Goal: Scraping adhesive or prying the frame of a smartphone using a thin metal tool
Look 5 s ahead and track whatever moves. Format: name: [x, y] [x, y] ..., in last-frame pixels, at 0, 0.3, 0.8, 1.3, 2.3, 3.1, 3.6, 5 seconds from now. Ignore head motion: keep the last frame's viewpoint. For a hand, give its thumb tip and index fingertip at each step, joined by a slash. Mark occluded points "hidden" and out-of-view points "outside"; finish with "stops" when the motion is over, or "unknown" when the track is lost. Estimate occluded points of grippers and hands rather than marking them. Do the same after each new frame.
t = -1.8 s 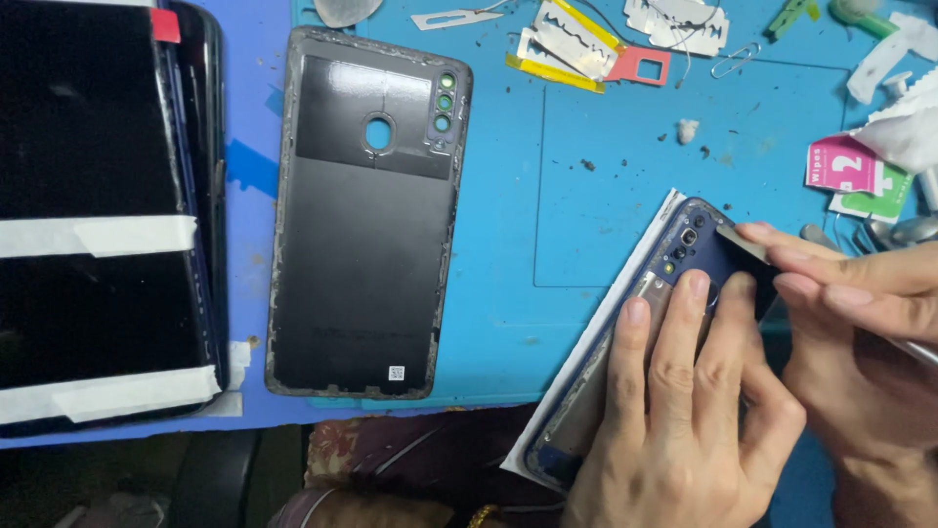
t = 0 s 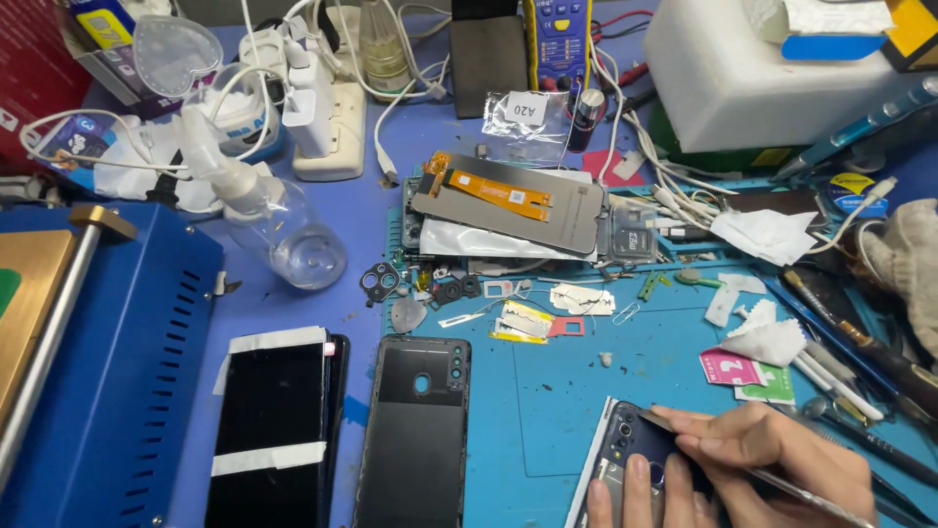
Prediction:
blue smartphone without back cover: hidden [644, 495] [643, 502] [650, 506] [623, 524] stops
thin metal scraping tool: [755, 469] [758, 486] [759, 493] [770, 492] [761, 457] [769, 460] [756, 451] [764, 455]
right hand: [689, 436]/[693, 473] [695, 461]/[696, 487] [693, 456]/[686, 481] [693, 456]/[698, 481] [705, 422]/[712, 444] [721, 433]/[732, 457] [708, 424]/[726, 458] [720, 432]/[726, 449]

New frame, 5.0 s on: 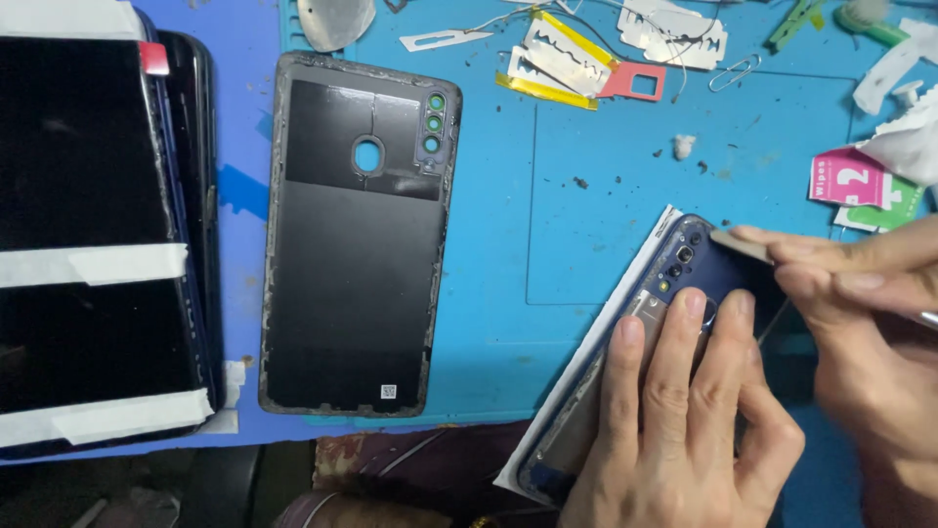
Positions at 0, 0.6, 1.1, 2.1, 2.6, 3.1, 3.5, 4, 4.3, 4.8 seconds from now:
thin metal scraping tool: [843, 289] [832, 270] [837, 279] [829, 295] [825, 314] [824, 304] [834, 325] [831, 323] [833, 326] [839, 319]
left hand: [761, 375]/[746, 379] [762, 389]/[744, 386] [761, 391]/[742, 383] [762, 399]/[747, 382] [771, 408]/[755, 369] [762, 407]/[744, 388] [765, 407]/[749, 370] [766, 409]/[747, 375] [773, 419]/[759, 362] [760, 401]/[743, 379]
right hand: [788, 255]/[783, 276] [765, 229]/[759, 249] [773, 246]/[751, 252] [769, 246]/[743, 251] [765, 266]/[750, 270] [759, 256]/[739, 249] [762, 273]/[744, 254] [753, 273]/[740, 262] [755, 279]/[740, 276] [769, 269]/[759, 263]

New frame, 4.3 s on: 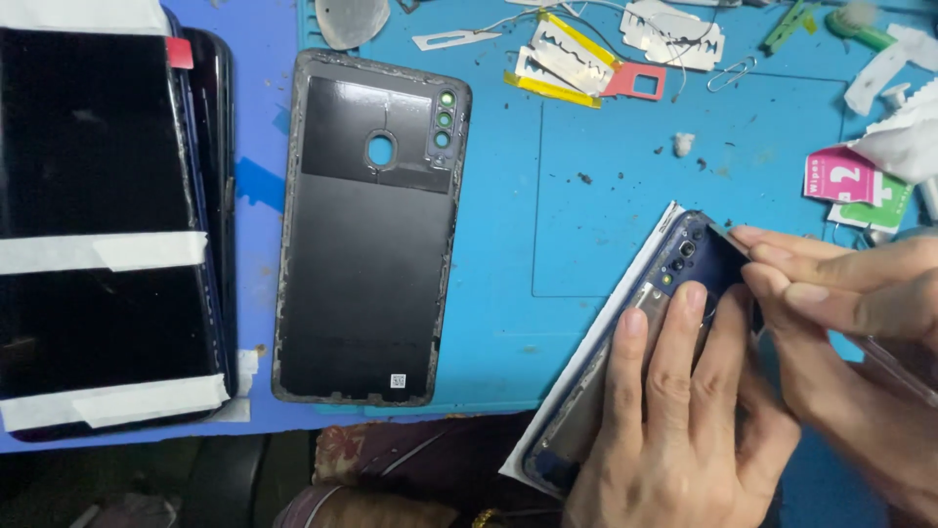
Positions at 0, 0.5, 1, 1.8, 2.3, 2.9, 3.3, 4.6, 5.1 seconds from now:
blue smartphone without back cover: [652, 355] [657, 354] [655, 348] [683, 358] [707, 372] [683, 353] [664, 346] [648, 344] [646, 344]
thin metal scraping tool: [831, 317] [837, 310] [869, 236] outside outside outside [916, 365] [881, 357] [876, 357]
left hand: [777, 399]/[763, 348] [764, 383]/[747, 366] [767, 349]/[748, 364] [735, 457]/[784, 341] [674, 429]/[768, 394] [775, 395]/[806, 381] [779, 377]/[782, 378] [765, 375]/[757, 369] [762, 371]/[752, 369]
right hand: [756, 272]/[741, 270] [769, 263]/[760, 257] [831, 237]/[825, 223] [901, 275]/[922, 298] outside [934, 307]/outside [885, 313]/[859, 336] [871, 326]/[867, 359] [874, 329]/[893, 355]

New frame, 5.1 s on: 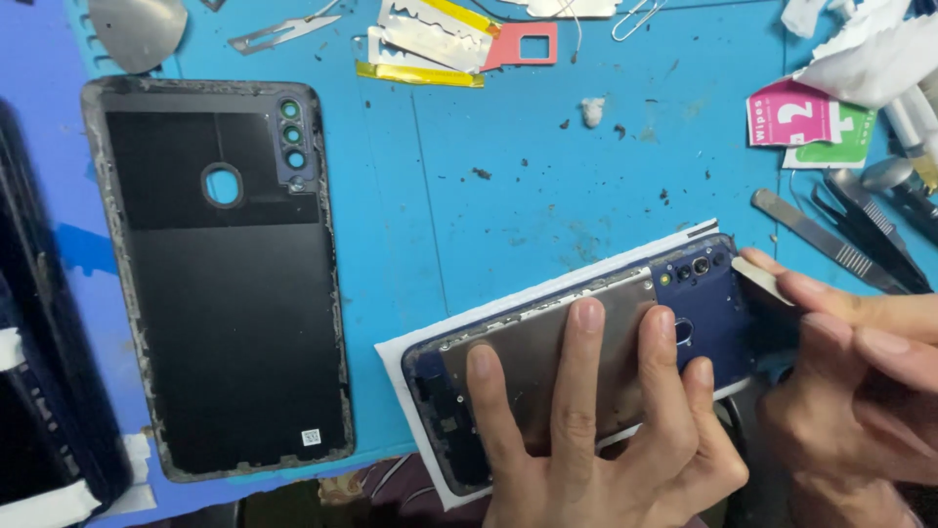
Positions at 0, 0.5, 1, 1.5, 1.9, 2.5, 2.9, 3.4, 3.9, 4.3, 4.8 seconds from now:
thin metal scraping tool: [847, 334] [852, 340] [857, 335] [863, 336] [864, 224] [734, 328] [903, 338] [812, 256] [727, 326] [720, 317] outside
left hand: [713, 374]/[695, 380] [716, 378]/[698, 382] [715, 377]/[699, 382] [714, 377]/[700, 384] [710, 385]/[702, 400] [708, 382]/[697, 406] [710, 376]/[698, 395] [713, 376]/[709, 382] stops
right hand: [840, 303]/[866, 330] [832, 304]/[876, 331] [850, 296]/[892, 338] [867, 291]/[866, 309] [765, 252]/[767, 218] [793, 250]/[753, 243] [855, 204]/[855, 302] [791, 250]/[752, 208] [779, 264]/[734, 217] [786, 218]/[760, 212] [897, 211]/[880, 248]

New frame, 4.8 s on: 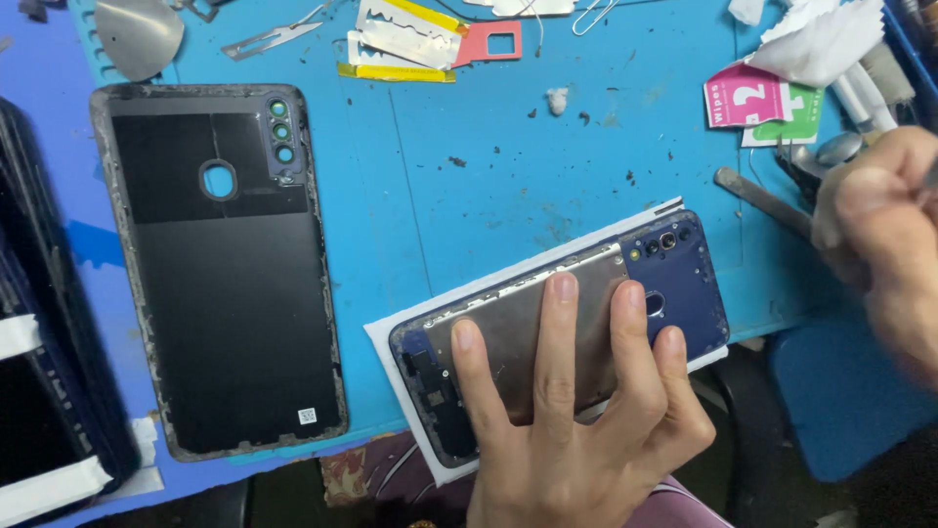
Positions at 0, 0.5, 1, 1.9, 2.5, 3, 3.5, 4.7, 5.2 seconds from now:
thin metal scraping tool: [923, 199] [860, 254] [819, 283] [806, 257] [817, 250] [815, 240] hidden [775, 216] [788, 188]
left hand: [675, 343]/[672, 343] [669, 329]/[656, 337] [666, 340]/[641, 287] [651, 334]/[626, 281] [660, 343]/[630, 284] [660, 341]/[631, 283] [673, 340]/[653, 342] [668, 344]/[655, 343] [665, 340]/[651, 343]
right hand: [854, 187]/[841, 223] [851, 232]/[781, 233] [788, 264]/[783, 276] [774, 223]/[760, 263] [792, 218]/[761, 237] [782, 208]/[757, 232] [866, 213]/[805, 211] [774, 204]/[768, 198] [780, 203]/[818, 214]

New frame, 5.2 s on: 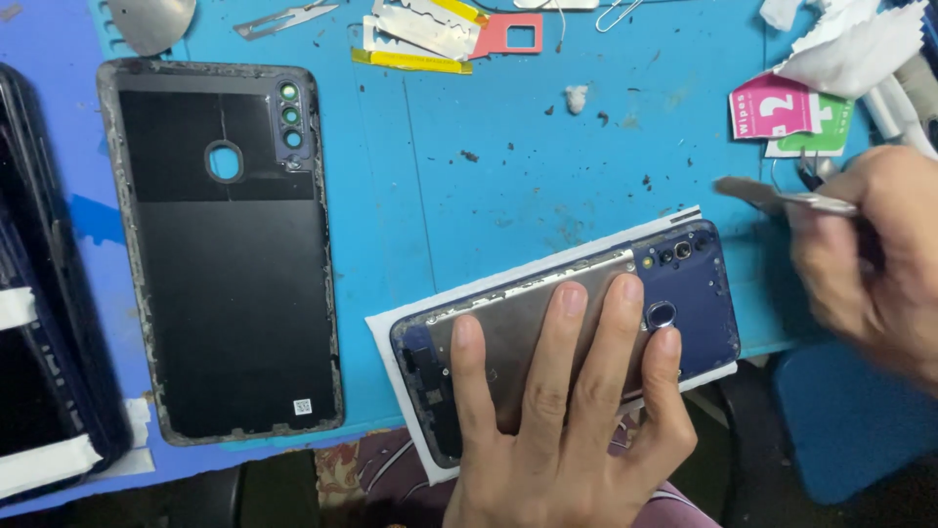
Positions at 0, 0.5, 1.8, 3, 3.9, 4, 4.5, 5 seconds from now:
blue smartphone without back cover: [564, 340] [561, 346] [564, 319] [567, 315] [559, 311] [560, 317] stops
thin metal scraping tool: [806, 201] hidden [819, 334] [812, 326] [808, 332] [813, 332] [819, 336] [823, 352]
left hand: [676, 348]/[662, 350] [668, 381]/[674, 350] [688, 402]/[696, 369] [689, 404]/[705, 380] [685, 401]/[696, 378] stops

